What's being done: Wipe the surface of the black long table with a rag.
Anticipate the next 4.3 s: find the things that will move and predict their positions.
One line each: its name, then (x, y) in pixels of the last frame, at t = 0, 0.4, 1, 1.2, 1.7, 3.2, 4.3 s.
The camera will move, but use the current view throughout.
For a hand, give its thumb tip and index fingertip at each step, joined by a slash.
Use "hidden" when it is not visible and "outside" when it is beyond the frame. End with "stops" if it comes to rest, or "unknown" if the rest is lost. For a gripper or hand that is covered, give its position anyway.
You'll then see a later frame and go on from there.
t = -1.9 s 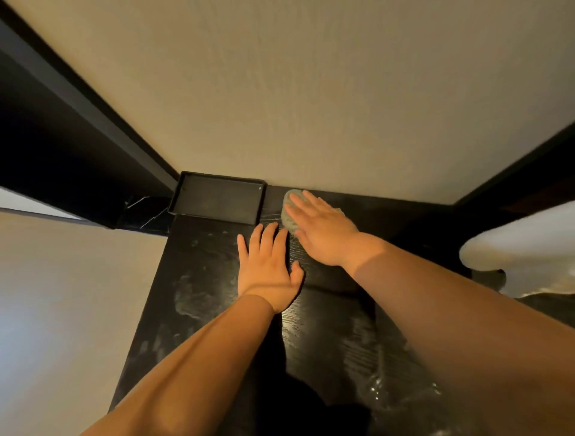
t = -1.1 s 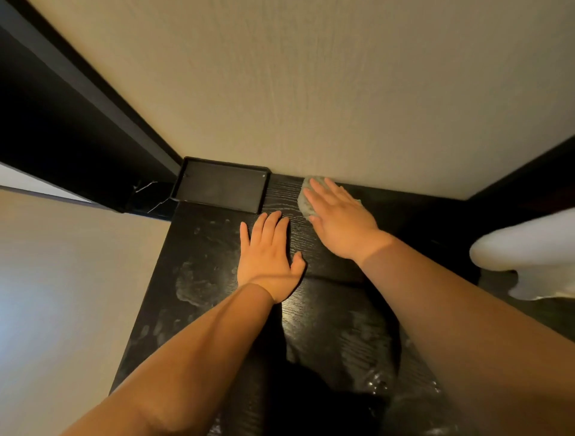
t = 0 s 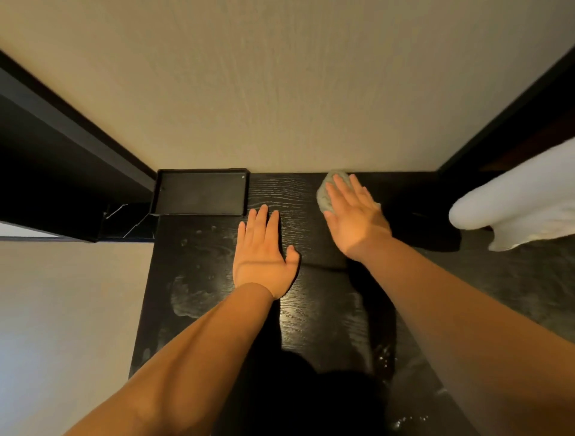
gray rag: (330, 189) (335, 208) (333, 219) (388, 185) (390, 185) (392, 220) (386, 249)
left hand: (290, 246)/(272, 210) (293, 245)/(281, 210) (293, 246)/(286, 211) (293, 245)/(285, 209) (302, 239)/(298, 204) (312, 231)/(302, 197) (313, 232)/(303, 200)
right hand: (330, 208)/(332, 182) (334, 231)/(337, 201) (338, 241)/(334, 213) (386, 198)/(395, 169) (388, 199)/(398, 172) (388, 242)/(395, 209) (387, 266)/(385, 245)

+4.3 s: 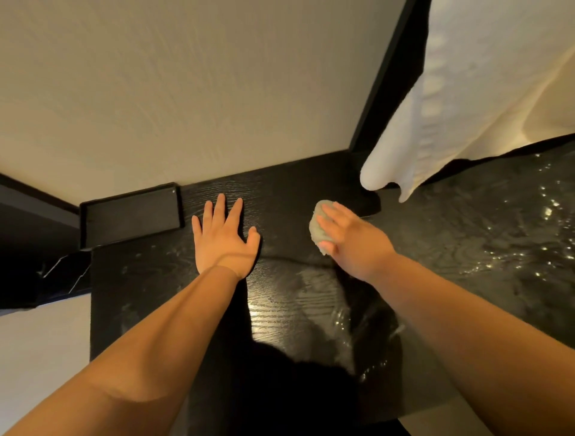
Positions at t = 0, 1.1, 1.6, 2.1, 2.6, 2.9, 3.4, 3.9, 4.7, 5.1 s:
gray rag: (320, 225) (342, 224) (322, 250) (318, 266) (311, 280) (301, 278) (309, 292) (338, 289) (335, 338) (339, 350)
left hand: (252, 227)/(237, 199) (275, 291)/(256, 253) (276, 291)/(258, 253) (274, 294)/(258, 256) (274, 295)/(257, 257) (274, 295)/(257, 257) (272, 297)/(256, 262) (282, 351)/(265, 310) stops
right hand: (324, 239)/(319, 222) (351, 251)/(341, 214) (342, 272)/(321, 239) (337, 288)/(318, 255) (324, 301)/(306, 271) (315, 304)/(300, 271) (325, 315)/(308, 279) (347, 317)/(339, 273) (360, 363)/(334, 331) (362, 387)/(338, 345)

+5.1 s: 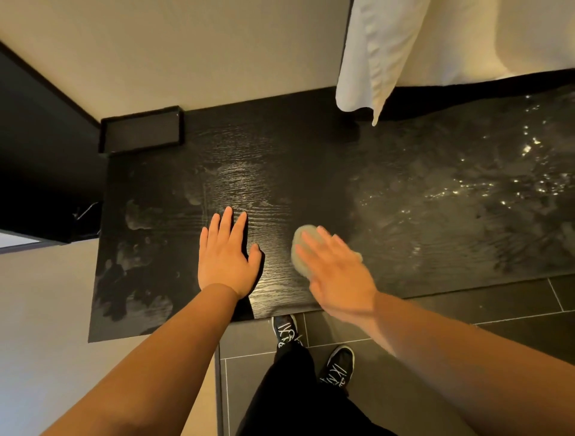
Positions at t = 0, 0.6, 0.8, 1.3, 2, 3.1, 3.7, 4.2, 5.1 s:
gray rag: (302, 249) (307, 262) (344, 244) (327, 271) (311, 278) (346, 272) (383, 267) (409, 247) (406, 242)
left hand: (254, 242)/(241, 212) (253, 242)/(241, 213) (253, 242)/(241, 212) (254, 242)/(241, 213) (240, 275)/(232, 246) (238, 277)/(230, 248) (330, 259)/(313, 227) stops
right hand: (317, 280)/(302, 246) (321, 286)/(305, 262) (353, 267)/(341, 243) (341, 296)/(326, 268) (324, 305)/(310, 273) (352, 297)/(346, 261) (387, 293)/(387, 258) (412, 272)/(413, 240) (406, 267)/(408, 236)

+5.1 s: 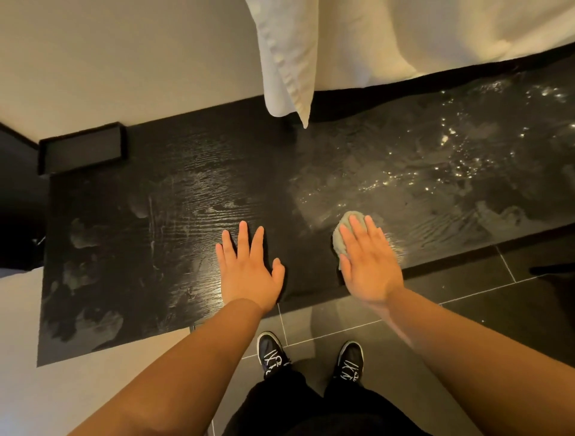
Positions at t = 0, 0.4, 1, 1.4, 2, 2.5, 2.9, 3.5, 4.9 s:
gray rag: (343, 233) (363, 219) (341, 220) (351, 206) (331, 211) (319, 215) (323, 202) (318, 191) (298, 192)
left hand: (275, 258)/(257, 229) (275, 257)/(257, 228) (274, 256)/(257, 228) (274, 255)/(257, 227) (277, 242)/(258, 222) (282, 229)/(261, 207) stops
right hand: (344, 256)/(345, 228) (372, 240)/(368, 212) (347, 241)/(340, 213) (355, 227)/(351, 198) (337, 231)/(331, 204) (327, 232)/(320, 204) (327, 218)/(330, 189) (321, 211)/(318, 186) (310, 208)/(298, 186)

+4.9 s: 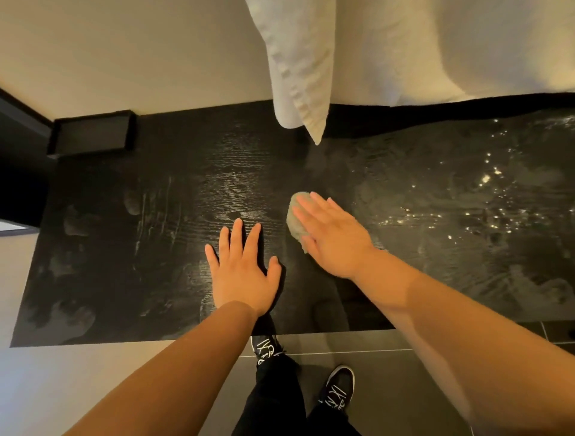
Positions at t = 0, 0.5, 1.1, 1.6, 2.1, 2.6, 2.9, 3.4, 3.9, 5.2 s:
gray rag: (296, 216) (313, 228) (334, 198) (330, 223) (309, 208) (310, 194) (306, 160) (317, 150) (340, 141) (343, 196)
left hand: (272, 254)/(255, 224) (272, 254)/(255, 225) (272, 253)/(256, 224) (275, 255)/(261, 225) (283, 202)/(273, 173) stops
right hand: (307, 236)/(298, 208) (324, 248)/(316, 217) (341, 220)/(340, 190) (336, 240)/(333, 207) (315, 230)/(309, 203) (315, 216)/(309, 189) (308, 177)/(311, 151) (320, 158)/(330, 129) (338, 154)/(349, 129) (341, 216)/(351, 188)

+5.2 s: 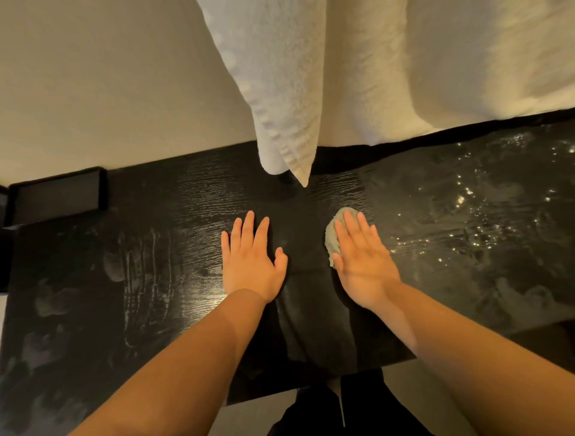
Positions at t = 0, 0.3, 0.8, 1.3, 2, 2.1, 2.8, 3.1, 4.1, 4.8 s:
gray rag: (336, 232) (324, 218) (287, 234) (328, 243) (360, 259) (361, 297) (383, 316) (391, 307) (451, 296) (446, 286)
left hand: (278, 247)/(263, 218) (278, 247)/(262, 218) (274, 250)/(263, 219) (277, 251)/(263, 223) (274, 251)/(259, 226) (277, 256)/(260, 232) (332, 316)/(328, 284) (323, 312)/(310, 280) (359, 304)/(345, 271) (364, 300)/(339, 267)
right hand: (338, 253)/(342, 223) (326, 236)/(327, 207) (295, 249)/(284, 222) (336, 264)/(329, 233) (364, 284)/(362, 250) (371, 323)/(362, 285) (394, 343)/(380, 304) (394, 336)/(391, 295) (457, 324)/(452, 287) (449, 313)/(448, 275)

